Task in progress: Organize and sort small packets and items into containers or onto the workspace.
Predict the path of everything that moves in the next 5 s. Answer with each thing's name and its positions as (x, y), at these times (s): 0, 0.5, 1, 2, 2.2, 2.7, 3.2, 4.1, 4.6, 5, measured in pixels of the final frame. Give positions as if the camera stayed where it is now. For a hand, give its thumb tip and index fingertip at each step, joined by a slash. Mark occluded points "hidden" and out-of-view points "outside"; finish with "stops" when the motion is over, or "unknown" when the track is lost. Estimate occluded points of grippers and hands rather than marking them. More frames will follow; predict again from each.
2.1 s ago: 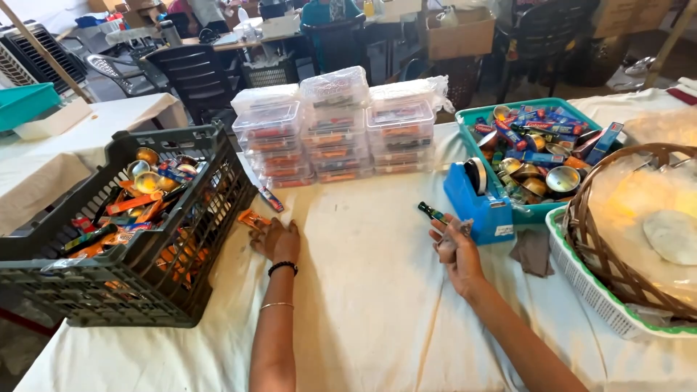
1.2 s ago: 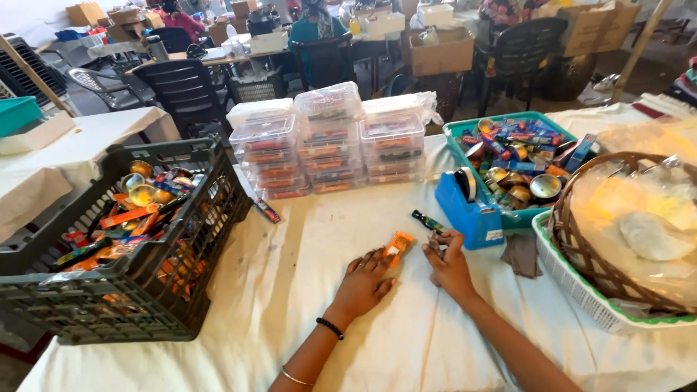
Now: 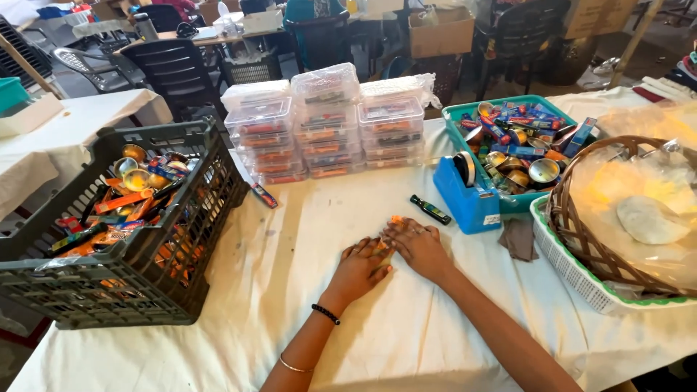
orange sachet packet: (389, 233) (390, 239) (391, 245) (395, 234) (394, 236) (402, 235) (399, 253) (390, 262) (401, 253) (402, 259)
small brown wiping cloth: (414, 232) (401, 235) (407, 238) (400, 237) (403, 238) (386, 249) (407, 238) (387, 252) (408, 236) (407, 238)
left hand: (388, 269)/(388, 249) (388, 270)/(386, 248) (386, 270)/(379, 241) (391, 272)/(398, 251) (392, 271)/(398, 254) (395, 280)/(395, 265) (396, 281)/(398, 269) (388, 271)/(391, 268) (393, 273)/(390, 263) (387, 265)/(389, 250)
right hand: (394, 244)/(386, 233) (405, 236)/(403, 233) (407, 236)/(404, 235) (405, 239)/(404, 232) (409, 235)/(408, 228) (397, 258)/(389, 251) (408, 236)/(407, 232) (397, 259)/(388, 252) (416, 239)/(411, 233) (413, 240)/(413, 235)

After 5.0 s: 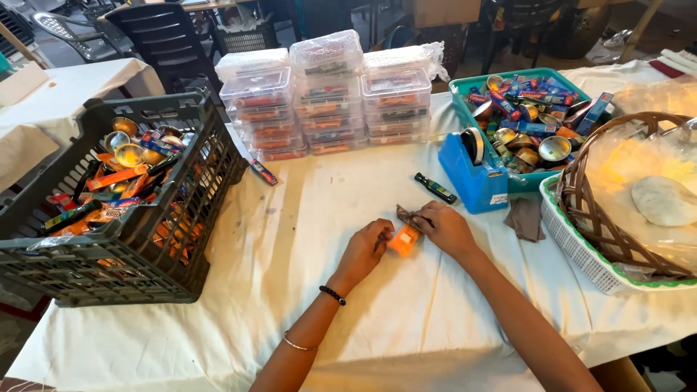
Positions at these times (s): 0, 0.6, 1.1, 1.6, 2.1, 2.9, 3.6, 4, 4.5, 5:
orange sachet packet: (404, 240) (407, 235) (410, 230) hidden hidden (392, 231) (385, 235) (391, 232) (374, 233) (384, 237)
small brown wiping cloth: (409, 218) (417, 208) (418, 202) (388, 230) (395, 235) (402, 226) (412, 236) (427, 229) (388, 238) (405, 235)
left hand: (389, 246)/(391, 230) (403, 263)/(399, 244) (401, 253)/(399, 245) (385, 230)/(381, 229) (394, 243)/(388, 227) (381, 239)/(382, 209) (381, 242)/(382, 214) (372, 239)/(379, 220) (376, 238)/(378, 210) (369, 239)/(366, 197)
right hand: (416, 220)/(416, 214) (425, 210)/(427, 202) (426, 206)/(427, 196) (394, 230)/(388, 218) (399, 239)/(397, 233) (401, 225)/(400, 214) (406, 240)/(402, 231) (423, 228)/(420, 222) (391, 251)/(383, 230) (404, 246)/(402, 227)

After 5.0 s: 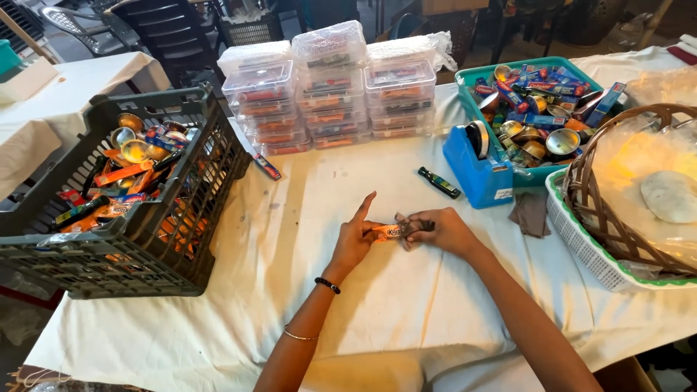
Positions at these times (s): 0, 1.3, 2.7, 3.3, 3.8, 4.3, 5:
orange sachet packet: (389, 232) (454, 196) stops
small blue and red toothpaste box: (267, 167) (267, 167) (405, 226) (414, 228) (410, 229) (419, 221) (413, 224)
small brown wiping cloth: (412, 229) (436, 206) (424, 216) (435, 216) (427, 220) (402, 238) (443, 206)
left hand: (375, 233)/(372, 190) (313, 175)/(293, 168) (395, 248)/(401, 239) (406, 242)/(392, 241) (405, 242)/(391, 241) (404, 248)/(393, 235) (403, 242)/(393, 218)
right hand: (411, 240)/(408, 220) (431, 202)/(425, 194) (419, 213)/(415, 202) (430, 209)/(434, 202) (425, 215)/(425, 209) (408, 241)/(402, 233) (437, 209)/(428, 196)

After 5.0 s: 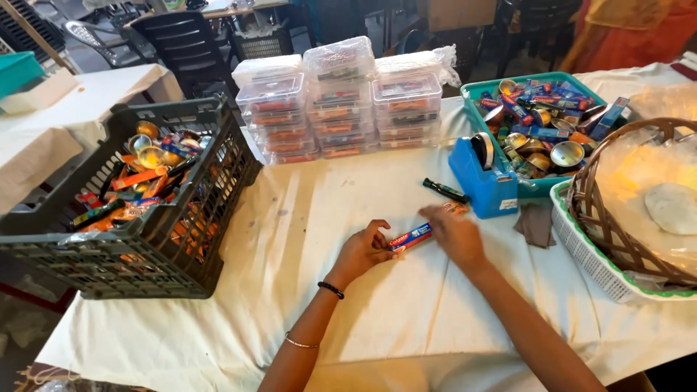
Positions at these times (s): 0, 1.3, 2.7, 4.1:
small blue and red toothpaste box: (411, 237) (404, 241) (405, 224) (415, 231)
small brown wiping cloth: (439, 221) (423, 235) (433, 215) (384, 242)
left hand: (398, 257)/(389, 232) (393, 247)/(387, 232) (403, 254)/(408, 229) (393, 254)/(386, 224)
right hand: (434, 224)/(424, 211) (422, 233)/(411, 224) (439, 218)/(430, 207) (395, 254)/(386, 245)

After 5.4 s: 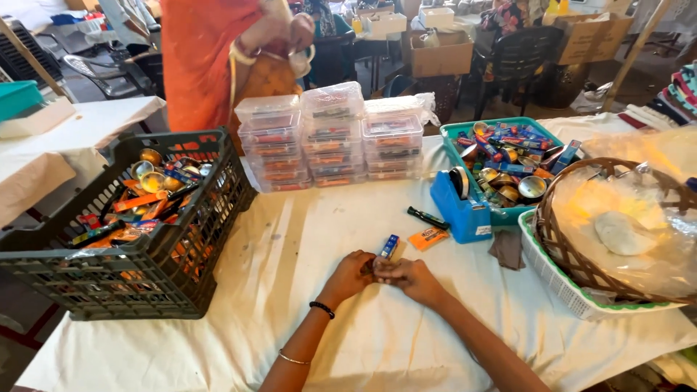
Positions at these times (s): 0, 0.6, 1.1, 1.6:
small blue and red toothpaste box: (388, 250) (394, 256) (373, 238) (342, 242)
small brown wiping cloth: (376, 268) (379, 259) (417, 248) (414, 246)
left hand: (381, 281)/(376, 261) (373, 270)/(372, 264) (357, 258)/(359, 246) (341, 295)/(334, 266)
right hand: (390, 281)/(377, 271) (395, 275)/(377, 267) (422, 253)/(413, 245) (417, 252)/(409, 243)

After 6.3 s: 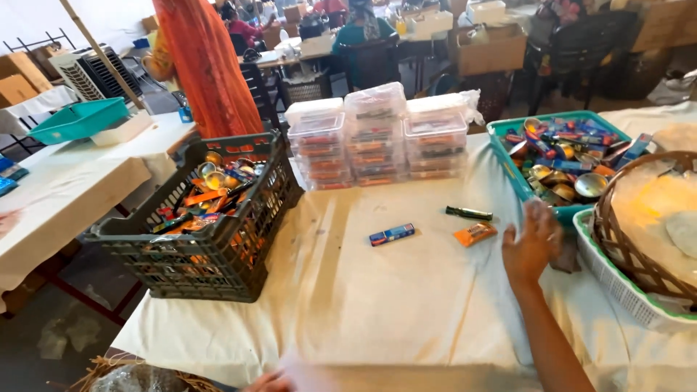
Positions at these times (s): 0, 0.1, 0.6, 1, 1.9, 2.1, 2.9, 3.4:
small blue and red toothpaste box: (392, 234) (392, 234) (392, 234) (394, 233) (392, 229) (380, 222) (373, 205) (395, 211)
empty clear plastic container: hidden (356, 349) (439, 266) (452, 262) (427, 262) (427, 261) (402, 221) (412, 221)
right hand: (508, 228)/(518, 209) (517, 227)/(533, 205) (462, 250)/(456, 244) (471, 244)/(466, 239) (455, 277)/(451, 230) (450, 304)/(435, 250) (432, 269)/(429, 237) (427, 272)/(424, 252)

